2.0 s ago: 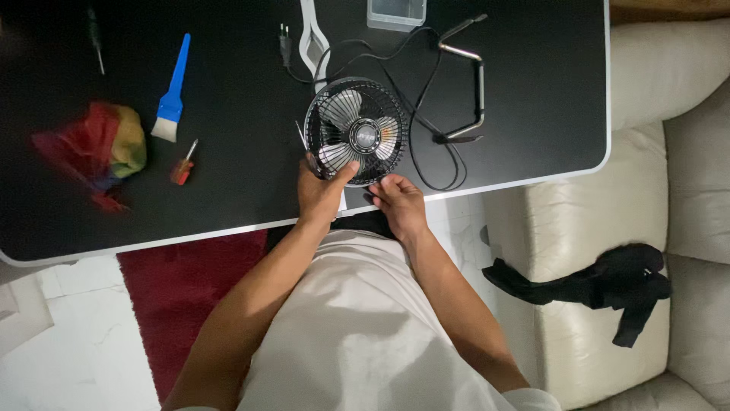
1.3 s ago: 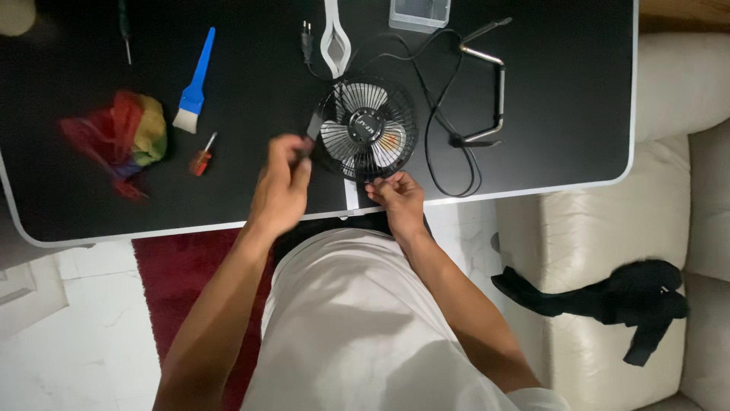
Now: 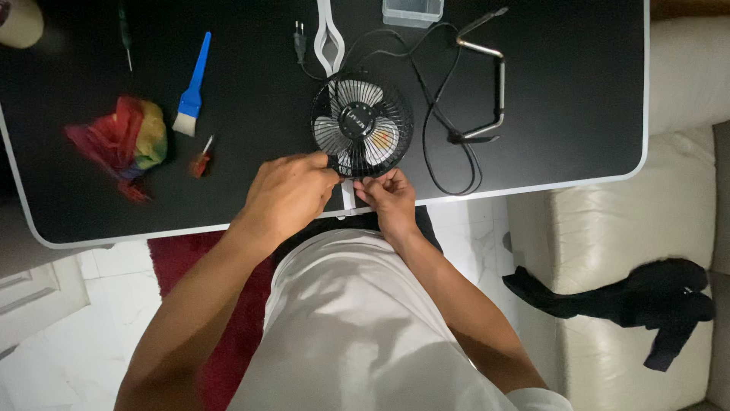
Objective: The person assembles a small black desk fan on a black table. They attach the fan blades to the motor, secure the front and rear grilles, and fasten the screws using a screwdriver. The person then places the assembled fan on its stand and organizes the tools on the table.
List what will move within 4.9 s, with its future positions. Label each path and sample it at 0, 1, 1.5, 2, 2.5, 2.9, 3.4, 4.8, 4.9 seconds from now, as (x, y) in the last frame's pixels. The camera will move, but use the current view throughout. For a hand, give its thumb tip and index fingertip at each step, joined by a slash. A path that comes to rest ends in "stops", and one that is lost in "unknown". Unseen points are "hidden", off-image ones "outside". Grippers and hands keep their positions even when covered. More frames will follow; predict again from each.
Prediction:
left hand: (325, 188)/(323, 186) (340, 177)/(337, 176) (365, 184)/(389, 157) (351, 168)/(370, 149) (358, 178)/(363, 155) (362, 188)/(364, 165) (365, 186)/(388, 166) (362, 185)/(353, 182) (359, 191)/(361, 186)

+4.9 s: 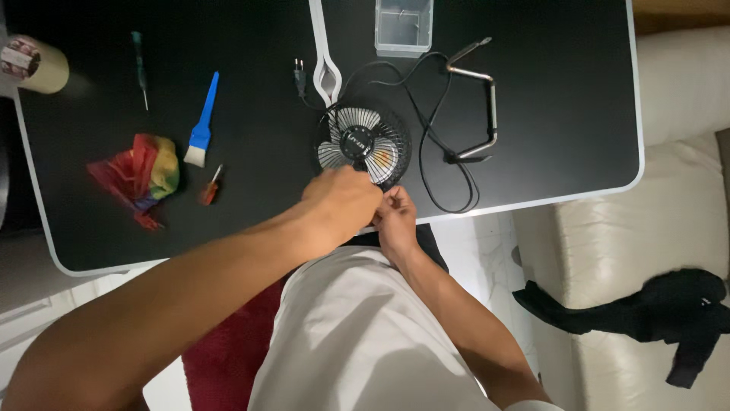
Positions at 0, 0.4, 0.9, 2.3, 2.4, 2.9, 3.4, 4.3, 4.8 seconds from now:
small black desk fan: (363, 145) (362, 137) (380, 131) (395, 137) (395, 136) (390, 136) stops
black screwdriver with red cap: hidden hidden (368, 170) (390, 125) (392, 121) (381, 136) (377, 137) stops
left hand: (355, 215)/(357, 211) (362, 207)/(362, 205) (353, 158)/(350, 153) (404, 134)/(406, 96) (403, 135)/(394, 101) (393, 144)/(402, 114) (390, 148)/(392, 124) (392, 143)/(393, 119) (378, 137)/(394, 113)
right hand: (374, 199)/(383, 198) (377, 189)/(384, 192) (386, 172)/(395, 174) (386, 170)/(395, 175) (388, 170)/(396, 174) (387, 170)/(397, 177) (388, 172)/(396, 175) (388, 173)/(393, 177) (385, 177)/(393, 181)

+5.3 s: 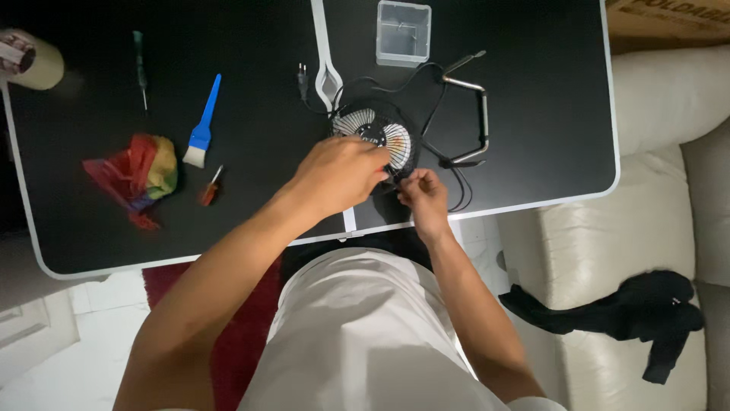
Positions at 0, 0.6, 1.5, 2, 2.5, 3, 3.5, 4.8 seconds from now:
small black desk fan: (378, 137) (380, 131) (364, 159) (359, 165) stops
black screwdriver with red cap: hidden hidden (347, 202) (347, 207) (337, 217) (345, 205) stops
left hand: (384, 176)/(379, 166) (396, 166)/(388, 160) (336, 215)/(345, 213) (340, 217)/(357, 217) (334, 213)/(355, 211) (341, 216)/(343, 198) (349, 216)/(354, 195) (342, 222)/(354, 197)
right hand: (407, 179)/(410, 176) (384, 163)/(411, 157) (363, 201)/(386, 144) (355, 208)/(380, 151) (352, 209)/(374, 151) (360, 205)/(375, 156) (363, 203)/(379, 149) (360, 203)/(378, 150)

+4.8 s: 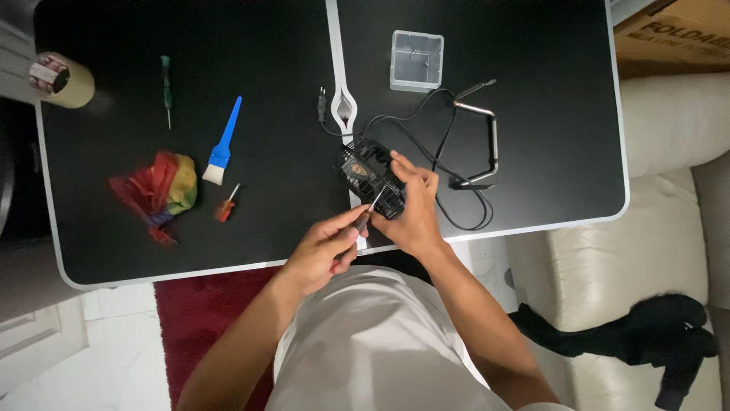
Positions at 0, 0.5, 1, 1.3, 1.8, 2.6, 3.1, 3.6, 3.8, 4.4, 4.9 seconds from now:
black screwdriver with red cap: (360, 221) (357, 216) (359, 223) (360, 218) (358, 225) (357, 217) (357, 222) (359, 223) (358, 222) (343, 223) (191, 132)
left hand: (355, 232)/(367, 209) (359, 221)/(355, 212) (348, 234)/(360, 218) (355, 222)/(366, 226) (353, 234)/(366, 216) (354, 227)/(355, 210) (354, 221)/(370, 222) (346, 235)/(361, 216) (359, 228)/(370, 222) (335, 234)/(340, 219) (192, 145)/(186, 141)
right hand: (372, 215)/(392, 164) (370, 218)/(390, 167) (368, 221)/(387, 170) (370, 222)/(384, 174) (373, 219)/(390, 168) (373, 220)/(387, 172) (371, 219)/(391, 170) (376, 218)/(395, 168) (372, 218)/(393, 171) (374, 220)/(397, 173) (378, 218)/(410, 169)

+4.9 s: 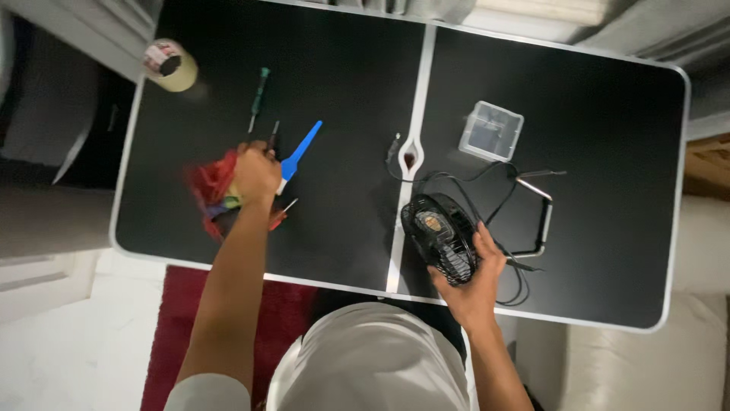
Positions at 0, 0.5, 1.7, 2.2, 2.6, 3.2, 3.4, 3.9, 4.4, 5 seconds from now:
small black desk fan: (441, 237) (449, 242) (269, 126) (335, 206) (350, 183) (320, 108) (351, 107) (425, 67) (390, 193) (434, 229)
black screwdriver with red cap: (271, 143) (273, 165) stops
U-shaped metal fan stand: (545, 225) (545, 225) (545, 225) (533, 220) (492, 254) (565, 287) (506, 288) (509, 275) (440, 262) hidden
left hand: (269, 154)/(265, 149) (354, 231)/(348, 212) (182, 210)/(236, 123) (273, 229)/(304, 191) (291, 203)/(316, 163) (212, 112)/(288, 83) (212, 93)/(283, 60) (380, 72)/(365, 20) (403, 207)/(429, 129) (443, 220)/(461, 157)
right hand: (432, 271)/(478, 235) (449, 268)/(499, 245) (453, 266)/(471, 245) (488, 248)/(503, 240) (573, 270)/(562, 269) (597, 310)/(590, 307) (558, 301)/(545, 304) (497, 313)/(500, 308) (367, 246)/(378, 238) (465, 285)/(463, 233)

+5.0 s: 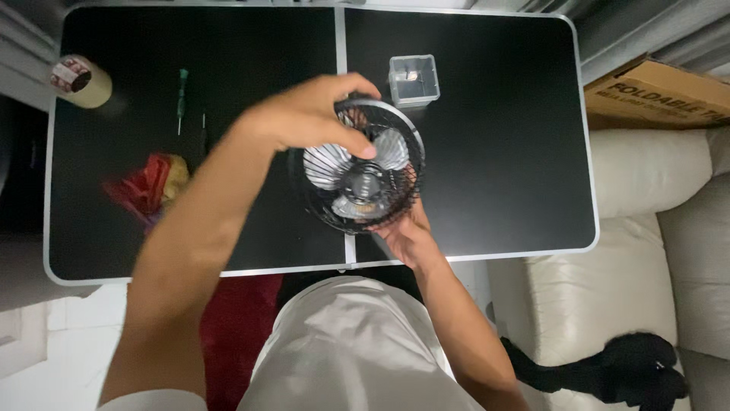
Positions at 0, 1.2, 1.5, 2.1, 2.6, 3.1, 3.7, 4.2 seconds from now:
small black desk fan: (359, 166) (329, 179) (341, 194) (341, 207) (336, 206) (334, 203) (338, 206) (339, 219)
U-shaped metal fan stand: hidden (344, 235) (392, 217) (386, 215) (365, 227) (344, 239) (375, 216) (382, 206)
left hand: (363, 152)/(372, 96) (316, 213)/(290, 145) (323, 225)/(316, 157) (327, 241)/(323, 178) (324, 219)/(317, 163) (320, 227)/(317, 166) (321, 235)/(328, 181) (324, 250)/(321, 200)
right hand: (403, 218)/(396, 176) (373, 234)/(376, 218) (381, 229)/(398, 195) (360, 240)/(382, 184) (356, 243)/(381, 187) (381, 202)/(377, 184) (384, 207)/(382, 196) (427, 116)/(428, 97)

